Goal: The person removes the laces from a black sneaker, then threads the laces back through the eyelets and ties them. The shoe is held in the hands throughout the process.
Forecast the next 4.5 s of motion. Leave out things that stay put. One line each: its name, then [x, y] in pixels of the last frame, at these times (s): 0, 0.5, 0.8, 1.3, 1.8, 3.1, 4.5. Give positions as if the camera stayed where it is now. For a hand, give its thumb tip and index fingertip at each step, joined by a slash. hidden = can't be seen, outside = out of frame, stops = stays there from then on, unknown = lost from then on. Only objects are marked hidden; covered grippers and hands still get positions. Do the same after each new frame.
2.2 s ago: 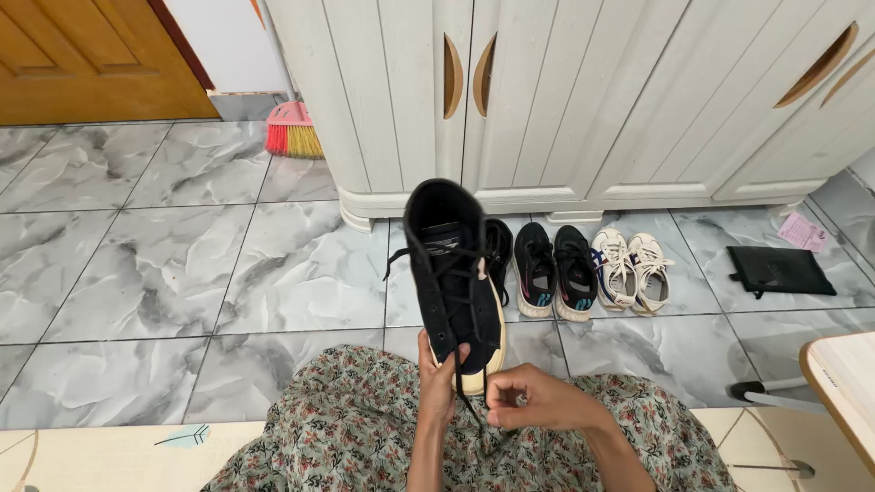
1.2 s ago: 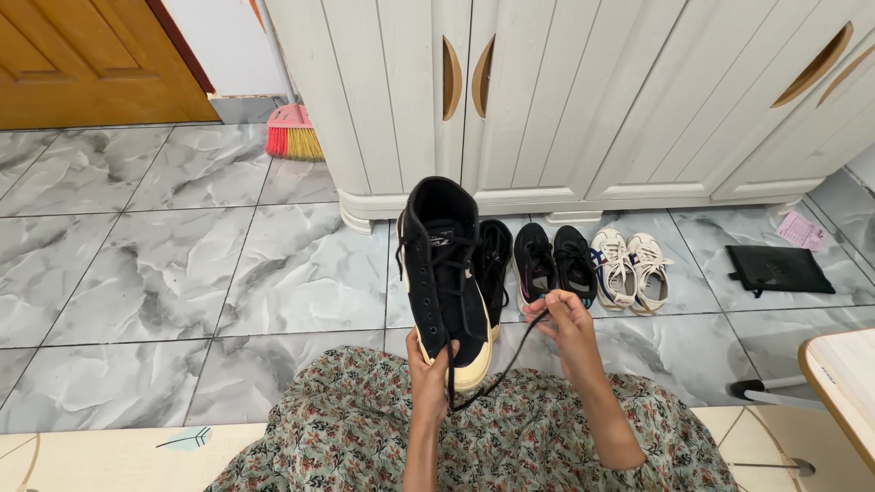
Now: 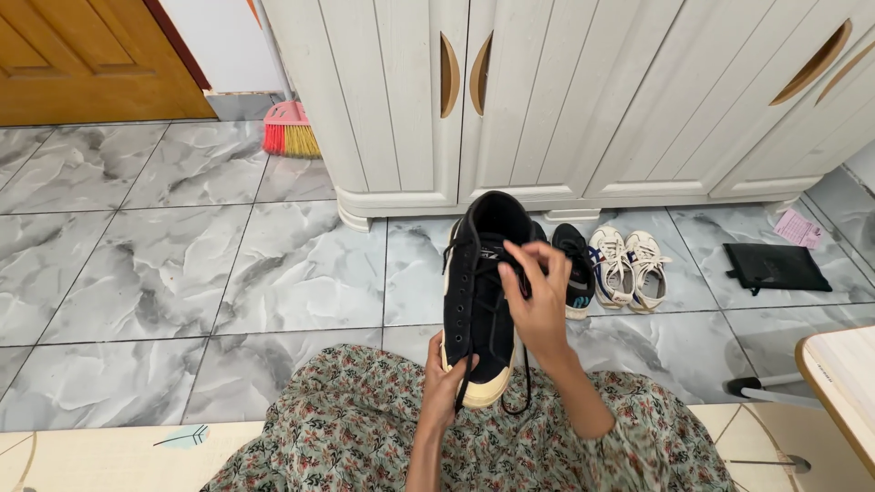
black shoelace: [502, 280] [527, 272] [511, 276] [503, 273] [500, 300] [485, 285] [463, 315]
left hand: [475, 360]/[457, 331] [482, 364]/[464, 335] [486, 369]/[470, 337] [474, 363]/[463, 334] [474, 368]/[462, 336] [466, 360]/[449, 333] [472, 362]/[438, 343]
right hand: [500, 270]/[506, 247] [564, 246]/[565, 253] [511, 262]/[508, 253] [502, 259]/[505, 258] [506, 251]/[506, 227] [491, 272]/[495, 257] [460, 324]/[455, 312]

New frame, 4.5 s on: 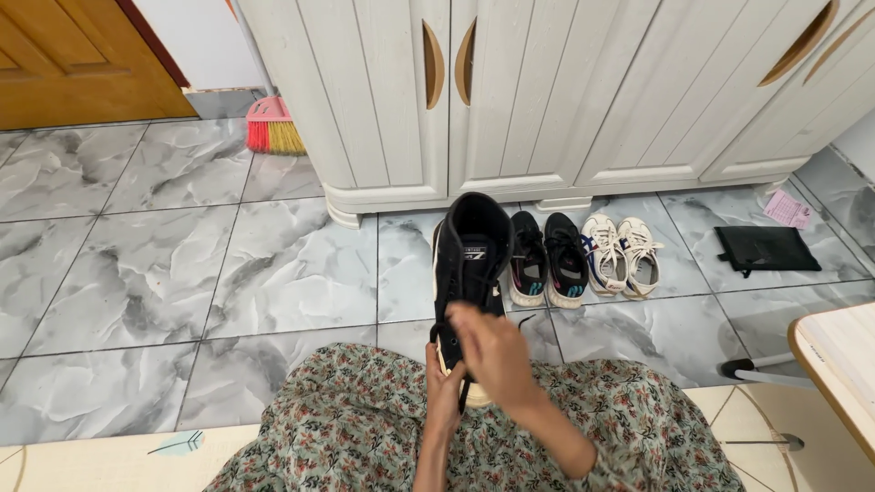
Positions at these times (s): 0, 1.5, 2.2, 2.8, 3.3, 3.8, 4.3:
black high-top sneaker: [470, 287] [478, 307] [470, 302] [460, 298] [454, 299] [454, 303] [460, 306]
black shoelace: [457, 312] [484, 277] [470, 283] [497, 277] [474, 285] [457, 286] [470, 292]
left hand: [468, 357]/[433, 339] [477, 366]/[460, 337] [467, 358]/[456, 337] [465, 356]/[447, 335] stops
right hand: [453, 320]/[448, 308] [479, 282]/[485, 276] [471, 279]/[473, 267] [538, 268]/[543, 257] [480, 277]/[483, 269] [449, 280]/[451, 264] [469, 270]/[475, 264]

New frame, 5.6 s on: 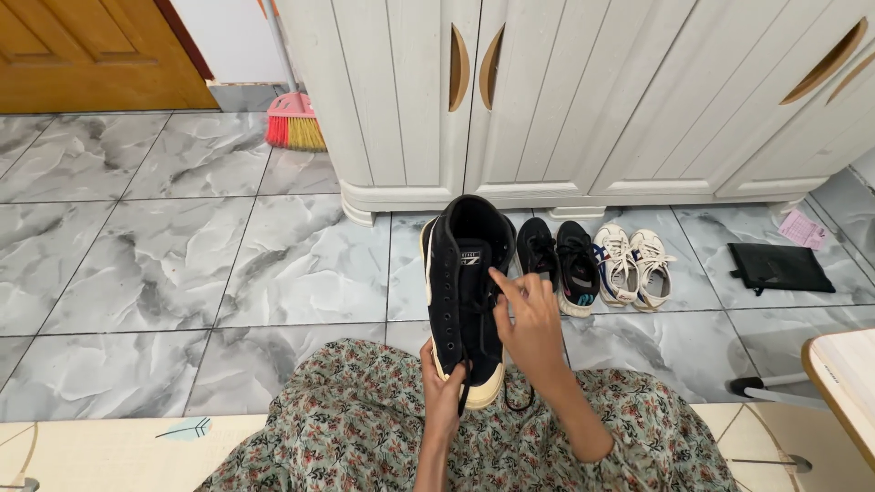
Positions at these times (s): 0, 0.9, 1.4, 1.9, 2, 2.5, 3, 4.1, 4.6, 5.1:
black high-top sneaker: [466, 301] [476, 307] [474, 304] [482, 308] stops
black shoelace: [484, 301] [494, 303] [494, 304] [503, 301] [498, 311] [504, 302] [482, 342] [499, 324] [511, 322] [489, 310]
right hand: [496, 301]/[490, 276] [499, 302]/[500, 297] [503, 306]/[499, 287] [508, 302]/[510, 300] [501, 313]/[504, 308] [510, 307]/[503, 294] [488, 342]/[504, 355] [500, 329]/[499, 327] [537, 316]/[542, 296] [485, 311]/[488, 303]

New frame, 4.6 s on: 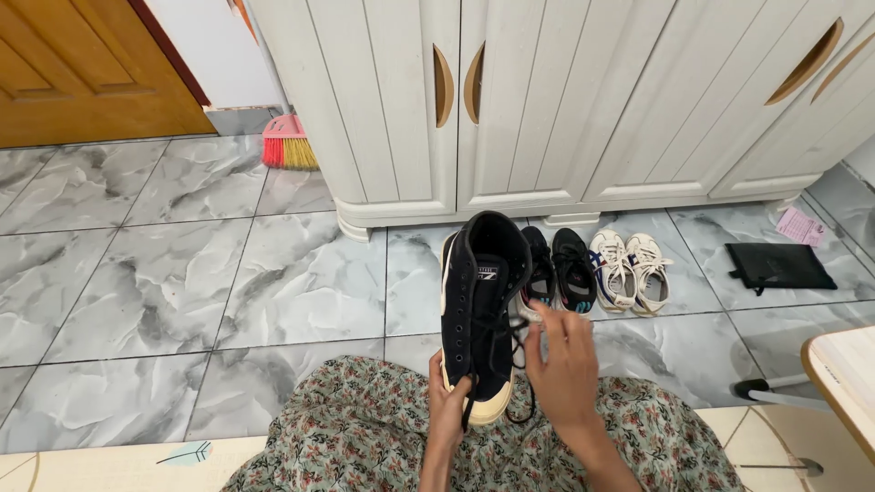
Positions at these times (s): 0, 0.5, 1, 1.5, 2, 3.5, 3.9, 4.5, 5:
black high-top sneaker: [480, 314] [479, 316] [478, 316] [483, 316] [475, 313] [471, 309] [473, 314] [467, 315] [459, 315]
black shoelace: [509, 332] [483, 322] [488, 334] [483, 338] [475, 328] [451, 369] [466, 347] [455, 351] [418, 419]
right hand: [531, 327]/[535, 307] [480, 323]/[482, 315] [479, 328]/[483, 344] [479, 339]/[486, 333] [484, 337]/[472, 315] [452, 382]/[462, 388] [469, 339]/[476, 344] [458, 337]/[472, 346] [412, 447]/[425, 452]

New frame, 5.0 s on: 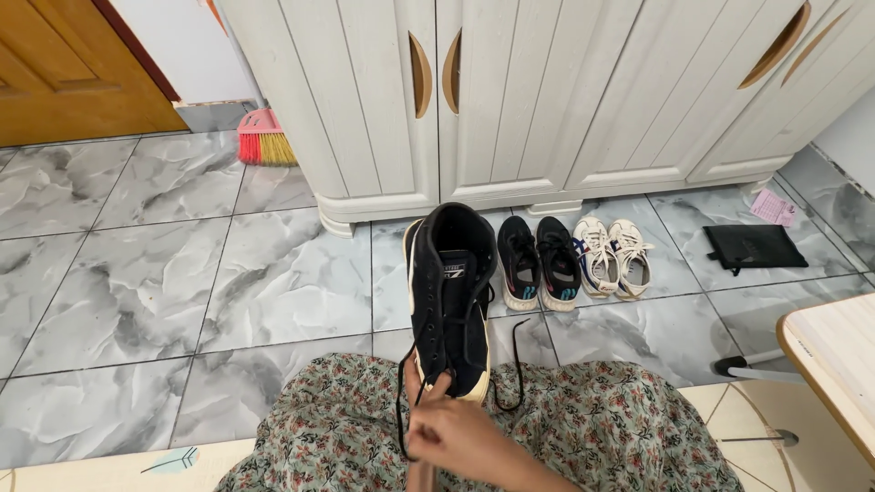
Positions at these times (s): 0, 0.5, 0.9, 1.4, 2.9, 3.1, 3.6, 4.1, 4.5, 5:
black high-top sneaker: [450, 303] [463, 302] [466, 299] [461, 298] [455, 302] [469, 304] [460, 301] [461, 301] [449, 302] [456, 303]
black shoelace: [410, 407] [451, 345] [459, 324] [484, 315] [497, 318] [483, 315] [497, 310] [466, 316] stops
right hand: [405, 434]/[418, 439] [448, 342]/[457, 347] [456, 329]/[460, 315] [488, 318]/[493, 326] [540, 300]/[548, 305] [488, 313]/[495, 300] [526, 296]/[537, 305] [464, 312]/[476, 307] [503, 304]/[511, 289] [471, 311]/[481, 309]

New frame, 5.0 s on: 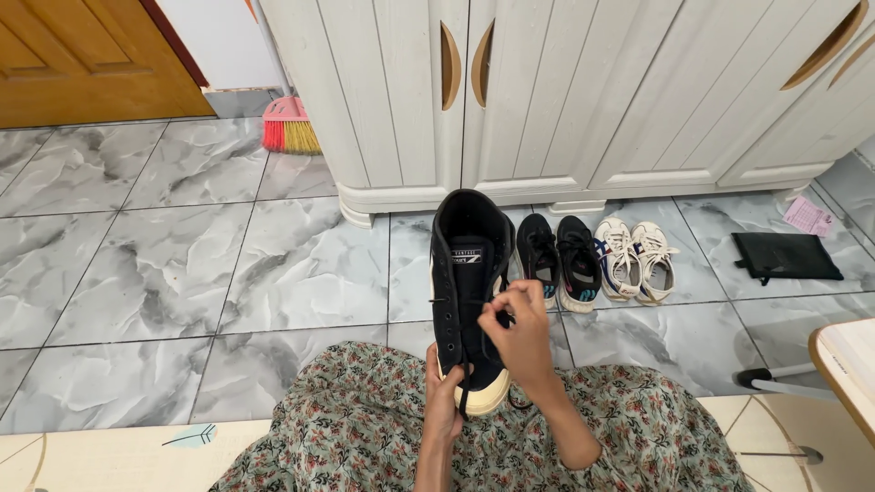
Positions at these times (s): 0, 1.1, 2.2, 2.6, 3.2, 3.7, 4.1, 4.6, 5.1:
black high-top sneaker: [470, 301] [470, 296] [474, 297] [471, 297] [481, 301] [497, 289] [484, 300] [504, 297] [490, 302]
black shoelace: [485, 316] [481, 321] [484, 320] [483, 318] [485, 334] [420, 347] [488, 329] [423, 325] [497, 325]
left hand: [468, 370]/[452, 339] [465, 364]/[446, 330] [470, 367]/[447, 333] [469, 366]/[447, 332] [473, 366]/[454, 337] [479, 369]/[472, 345] [477, 368]/[457, 337] [490, 375]/[470, 341] [483, 371]/[460, 337]
right hand: [486, 310]/[496, 308] [479, 324]/[484, 310] [483, 333]/[488, 311] [482, 318]/[489, 308] [490, 326]/[498, 307] [425, 347]/[430, 336] [495, 319]/[501, 303] [423, 333]/[432, 327] [501, 321]/[504, 312]

